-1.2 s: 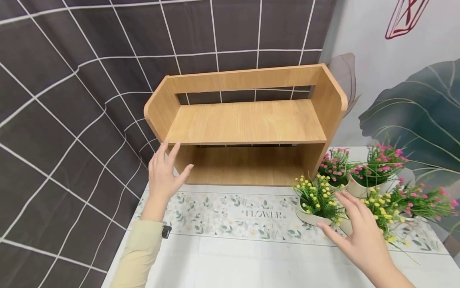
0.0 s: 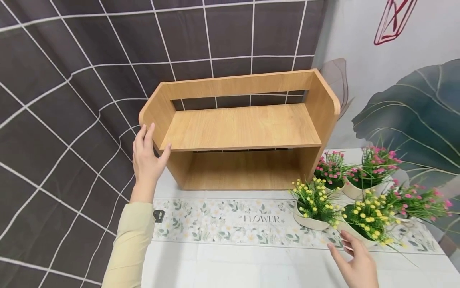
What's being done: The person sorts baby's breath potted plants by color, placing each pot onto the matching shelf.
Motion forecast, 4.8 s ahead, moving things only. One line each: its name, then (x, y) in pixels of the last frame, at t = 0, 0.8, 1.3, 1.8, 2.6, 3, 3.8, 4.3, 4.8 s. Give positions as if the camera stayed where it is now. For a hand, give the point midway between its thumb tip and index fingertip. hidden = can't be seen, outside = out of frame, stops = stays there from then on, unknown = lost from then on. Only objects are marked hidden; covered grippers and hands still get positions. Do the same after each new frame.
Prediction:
yellow baby's breath in white oval pot: (313, 206) (313, 206) (313, 206) (309, 207) (308, 206) (306, 208) (300, 210) (295, 214) (292, 211)
left hand: (161, 134) (151, 126) (146, 127) stops
right hand: (341, 240) (333, 231) (327, 222) (327, 226) (320, 218) (321, 219) (316, 221) (311, 224) (308, 220)

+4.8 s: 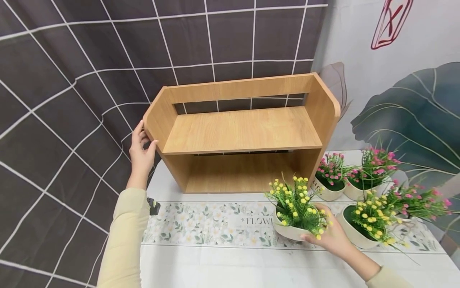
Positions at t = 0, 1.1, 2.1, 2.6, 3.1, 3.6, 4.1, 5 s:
yellow baby's breath in white oval pot: (295, 212) (293, 165) (276, 128) (271, 123) (260, 119) (247, 116) (235, 115) (219, 113)
right hand: (311, 221) (306, 175) (290, 137) (286, 134) (277, 127) (264, 125) (251, 123) (234, 121)

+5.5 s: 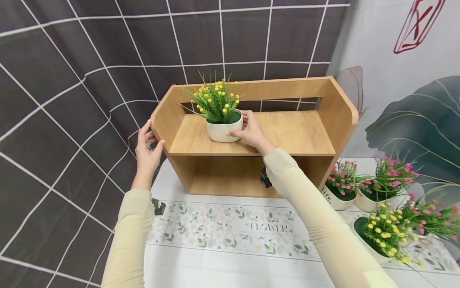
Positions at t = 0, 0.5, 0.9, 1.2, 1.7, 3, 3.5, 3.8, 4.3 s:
right hand: (236, 122) (233, 121) (234, 120) (237, 120) (245, 127) (285, 186) (303, 198) (314, 209) (328, 229)

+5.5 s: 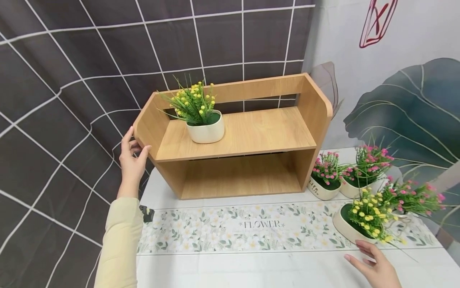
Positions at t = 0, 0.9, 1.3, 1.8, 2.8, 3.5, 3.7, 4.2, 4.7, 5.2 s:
yellow baby's breath in white oval pot: (361, 220) (361, 220) (361, 219) (362, 220) (362, 222) (360, 217) (356, 215) (350, 207) (342, 188) (339, 171)
right hand: (356, 246) (382, 242) (380, 234) (378, 227) (376, 230) (371, 226) (368, 228) (361, 214) (355, 202) (349, 188)

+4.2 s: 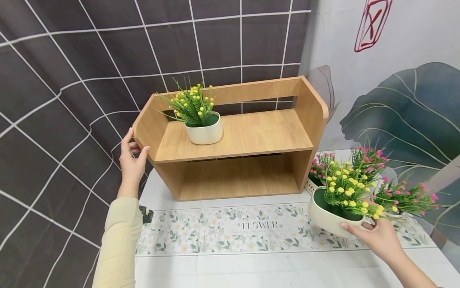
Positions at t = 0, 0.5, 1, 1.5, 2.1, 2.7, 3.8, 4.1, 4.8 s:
yellow baby's breath in white oval pot: (341, 202) (336, 187) (332, 170) (322, 154) (304, 145) (299, 139) (281, 125) (274, 121) (263, 115)
right hand: (357, 214) (351, 202) (345, 188) (333, 171) (314, 157) (309, 153) (294, 138) (288, 133) (275, 125)

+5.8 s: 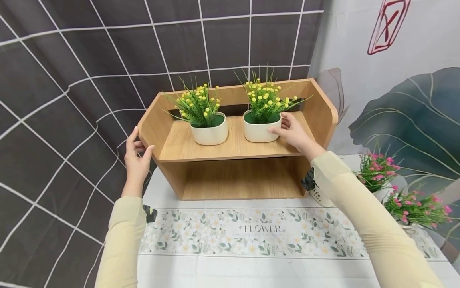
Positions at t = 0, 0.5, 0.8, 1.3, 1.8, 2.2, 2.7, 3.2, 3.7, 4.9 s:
right hand: (279, 120) (278, 120) (282, 122) (284, 130) (293, 139) (306, 148) (323, 163) (334, 176) (344, 189) (344, 194)

